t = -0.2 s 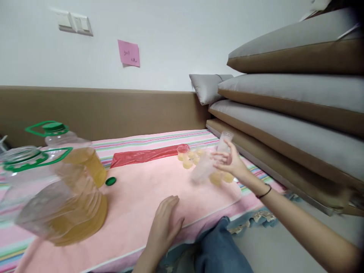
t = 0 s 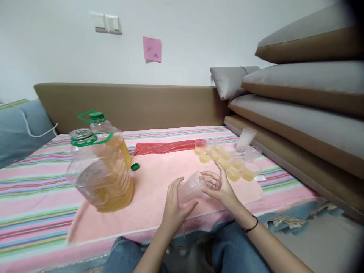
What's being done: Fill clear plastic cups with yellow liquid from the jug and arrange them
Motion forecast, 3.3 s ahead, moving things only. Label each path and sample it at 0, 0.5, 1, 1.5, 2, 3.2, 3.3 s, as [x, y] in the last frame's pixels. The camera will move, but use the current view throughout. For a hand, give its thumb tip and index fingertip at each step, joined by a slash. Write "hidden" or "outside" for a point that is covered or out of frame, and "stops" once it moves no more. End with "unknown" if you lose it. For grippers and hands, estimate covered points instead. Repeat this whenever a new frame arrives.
short stack of clear plastic cups: [192, 187] [191, 194] [194, 196] [196, 194] [208, 178] [194, 192] [193, 194]
left hand: [194, 199]/[183, 180] [194, 208]/[184, 181] [197, 208]/[188, 184] [196, 208]/[188, 184] [189, 203]/[182, 182] [187, 202]/[182, 182] [186, 203]/[184, 183]
right hand: [203, 188]/[216, 161] [197, 203]/[207, 168] [198, 205]/[206, 168] [199, 203]/[208, 168] [215, 183]/[230, 161] [191, 201]/[198, 173] [188, 204]/[196, 174]

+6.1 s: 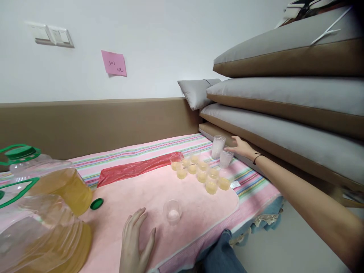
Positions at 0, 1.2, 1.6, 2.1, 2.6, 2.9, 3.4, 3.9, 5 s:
uncapped plastic jug with green handle: [40, 235] [40, 235] [40, 235] [40, 235] [40, 235] [34, 256] [37, 252] [105, 236] outside
left hand: [151, 230]/[147, 214] [134, 242]/[131, 226] [112, 256]/[112, 241] outside outside outside outside outside/[53, 266] outside/[198, 253]
right hand: [225, 147]/[230, 137] [224, 223]/[223, 215] [235, 260]/[225, 246] unknown

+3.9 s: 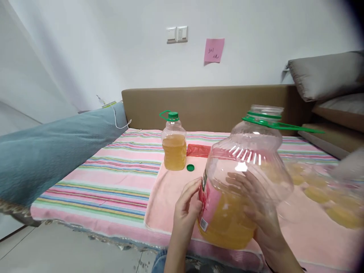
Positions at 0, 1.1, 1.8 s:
uncapped plastic jug with green handle: [242, 184] outside outside
right hand: [243, 203]/[244, 172] outside outside

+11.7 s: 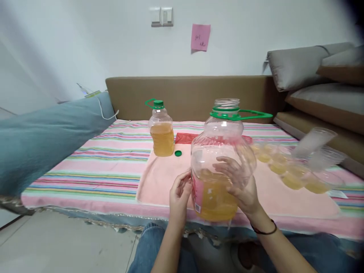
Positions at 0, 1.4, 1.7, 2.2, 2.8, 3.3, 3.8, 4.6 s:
single clear plastic cup: [246, 181] [246, 181] [246, 181] [246, 181] [246, 179] [248, 179] [260, 173] [261, 166]
uncapped plastic jug with green handle: [221, 167] [163, 155] [163, 148] stops
left hand: [190, 184]/[190, 175] [155, 175]/[155, 172] [158, 174]/[157, 171] [199, 179]/[194, 172] [243, 191]/[237, 183] [248, 190]/[240, 177] [245, 186]/[238, 175] [280, 171]/[258, 154]

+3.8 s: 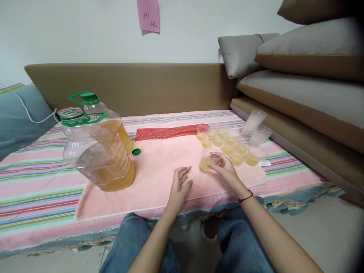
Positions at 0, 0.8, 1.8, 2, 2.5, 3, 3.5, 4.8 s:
single clear plastic cup: [208, 162] [210, 156] [211, 147] stops
left hand: [192, 180]/[187, 170] [220, 159]/[204, 145] [221, 149]/[208, 138] [221, 149]/[209, 138] [222, 149]/[209, 138] [221, 150]/[208, 138] [207, 158]/[200, 150] unknown
right hand: [207, 163]/[211, 154] [211, 161]/[215, 151] [214, 158]/[218, 147] [214, 157]/[218, 147] [214, 158]/[218, 147] [213, 158]/[218, 148] [213, 159]/[217, 151] [258, 129]/[266, 120]

